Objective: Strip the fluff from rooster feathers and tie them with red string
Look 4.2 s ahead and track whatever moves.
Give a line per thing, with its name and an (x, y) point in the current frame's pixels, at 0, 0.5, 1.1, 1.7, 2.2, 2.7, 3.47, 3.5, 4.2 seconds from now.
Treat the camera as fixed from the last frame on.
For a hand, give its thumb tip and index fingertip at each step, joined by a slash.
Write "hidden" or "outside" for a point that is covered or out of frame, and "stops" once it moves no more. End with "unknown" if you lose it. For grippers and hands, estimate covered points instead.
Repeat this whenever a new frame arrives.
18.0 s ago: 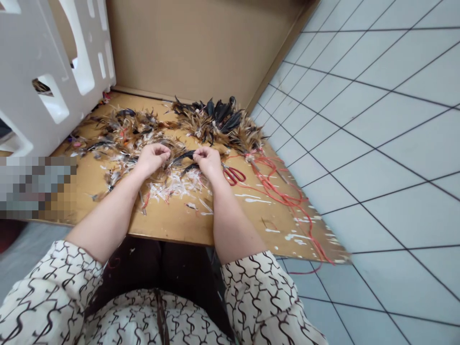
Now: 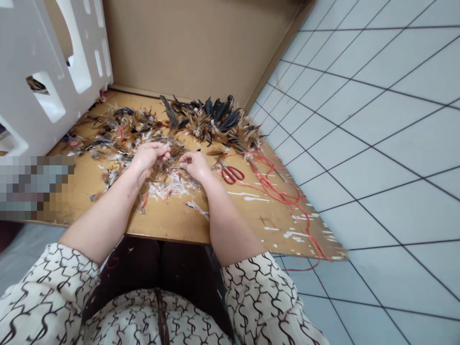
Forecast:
bunch of dark rooster feathers: (172, 124) (170, 123) (165, 120) (169, 122) (188, 134) (190, 140) (175, 128) (177, 129) (183, 132)
left hand: (171, 148)/(169, 150) (169, 146)/(167, 149) (166, 144)/(163, 146) (169, 145)/(165, 147) (170, 153)/(169, 158) (171, 156)/(173, 160) (172, 149)/(168, 155) (174, 150)/(169, 156) (181, 156)/(177, 158)
right hand: (181, 166)/(178, 165) (183, 161)/(182, 163) (185, 169)/(188, 168) (185, 165)/(181, 168) (182, 160)/(176, 162) (182, 157)/(177, 157) (175, 156)/(176, 158) (173, 155)/(175, 158) (175, 153)/(179, 155)

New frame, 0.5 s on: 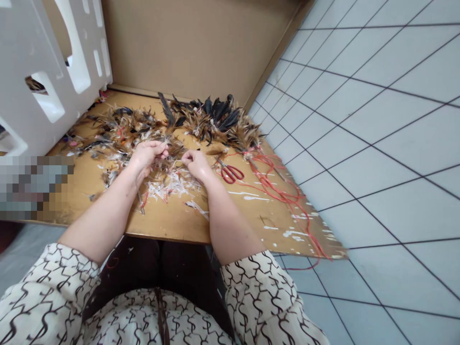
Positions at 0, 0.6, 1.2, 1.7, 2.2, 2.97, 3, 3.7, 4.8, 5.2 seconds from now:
bunch of dark rooster feathers: (170, 123) (164, 120) (168, 122) (188, 134) (190, 139) (174, 128) (176, 129) (182, 131) (158, 116) (156, 115)
left hand: (169, 146)/(166, 148) (165, 143)/(162, 145) (169, 145)/(165, 147) (169, 152)/(169, 157) (170, 155)/(173, 160) (172, 148)/(168, 155) (173, 149)/(169, 155) (180, 155)/(176, 158) (163, 140)/(160, 142) (161, 138)/(159, 141)
right hand: (183, 161)/(181, 162) (185, 168)/(187, 168) (184, 164)/(180, 168) (182, 159)/(176, 162) (181, 157)/(176, 157) (174, 156)/(175, 157) (172, 155)/(174, 157) (175, 152)/(179, 155) (149, 161)/(156, 163) (162, 157)/(163, 161)

